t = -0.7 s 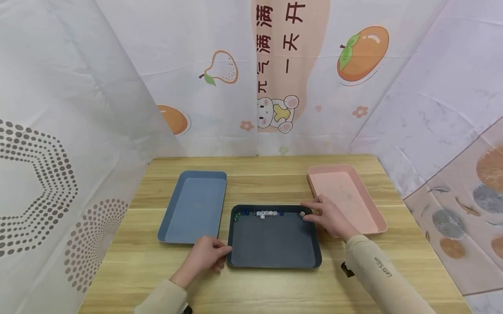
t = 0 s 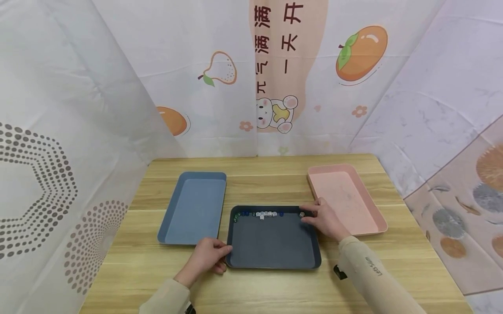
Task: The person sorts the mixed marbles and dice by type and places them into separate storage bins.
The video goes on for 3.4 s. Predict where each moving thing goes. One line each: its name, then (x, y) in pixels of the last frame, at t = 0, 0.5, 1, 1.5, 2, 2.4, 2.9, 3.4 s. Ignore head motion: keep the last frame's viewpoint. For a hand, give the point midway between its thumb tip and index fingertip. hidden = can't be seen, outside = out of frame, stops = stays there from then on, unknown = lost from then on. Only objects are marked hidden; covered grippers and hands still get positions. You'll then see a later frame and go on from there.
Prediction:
white die: (302, 215) (299, 213) (297, 212) (298, 213) (298, 215) (298, 215) (303, 206) (319, 192)
right hand: (300, 215) (298, 217) (297, 217) (298, 217) (298, 220) (298, 219) (304, 209) (319, 194)

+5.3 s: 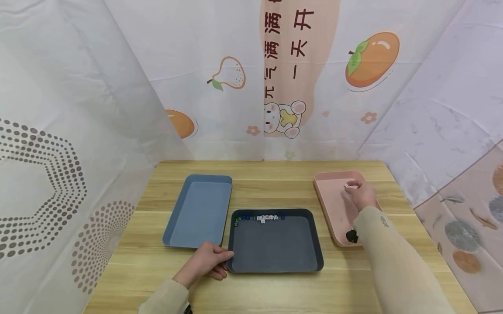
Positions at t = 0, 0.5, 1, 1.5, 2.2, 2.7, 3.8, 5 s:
white die: (346, 187) (349, 190) (348, 194) (348, 197) (349, 198) (349, 198) hidden (350, 198)
right hand: (347, 189) (349, 193) (349, 198) (349, 201) (350, 202) (351, 202) (330, 186) (277, 205)

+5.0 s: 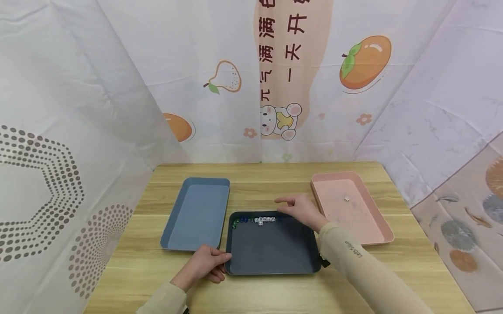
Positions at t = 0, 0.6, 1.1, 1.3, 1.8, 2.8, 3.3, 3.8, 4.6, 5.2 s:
white die: (273, 219) (273, 219) (273, 219) (273, 219) (273, 220) (274, 222) (274, 223) (278, 216) (292, 204) (304, 197)
right hand: (274, 206) (272, 220) (273, 222) (273, 224) (273, 224) (273, 227) (273, 227) (277, 220) (291, 205) (303, 199)

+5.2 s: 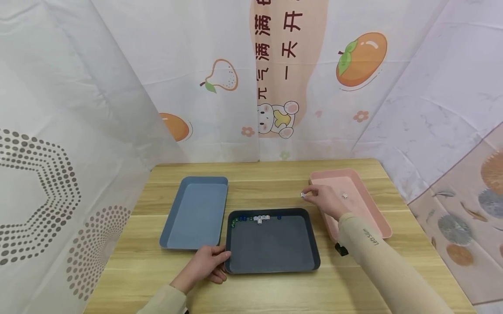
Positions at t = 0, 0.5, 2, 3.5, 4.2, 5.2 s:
white die: (303, 194) (313, 190) (346, 194) stops
right hand: (301, 197) (314, 193) (346, 199) stops

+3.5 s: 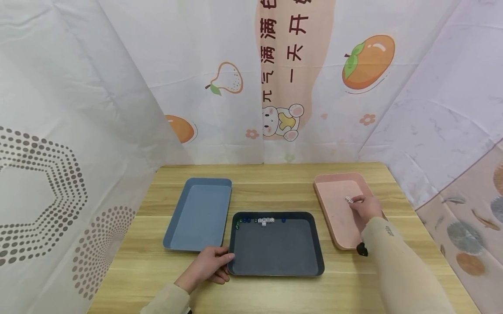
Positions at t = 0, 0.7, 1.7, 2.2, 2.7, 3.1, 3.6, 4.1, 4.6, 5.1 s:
right hand: (352, 207) (351, 207) (352, 206) (351, 201) (332, 207) (320, 220) (312, 230) (314, 234) stops

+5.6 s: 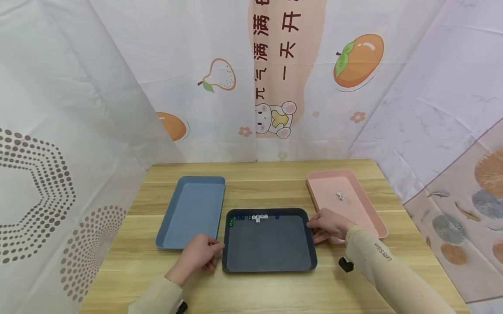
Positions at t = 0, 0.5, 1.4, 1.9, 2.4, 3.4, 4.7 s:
dark blue die: (277, 216) (277, 216) (277, 216) hidden hidden (277, 216) (291, 217)
left hand: (222, 248) (245, 225) (274, 212) (279, 212) (276, 214) (275, 222) (282, 223)

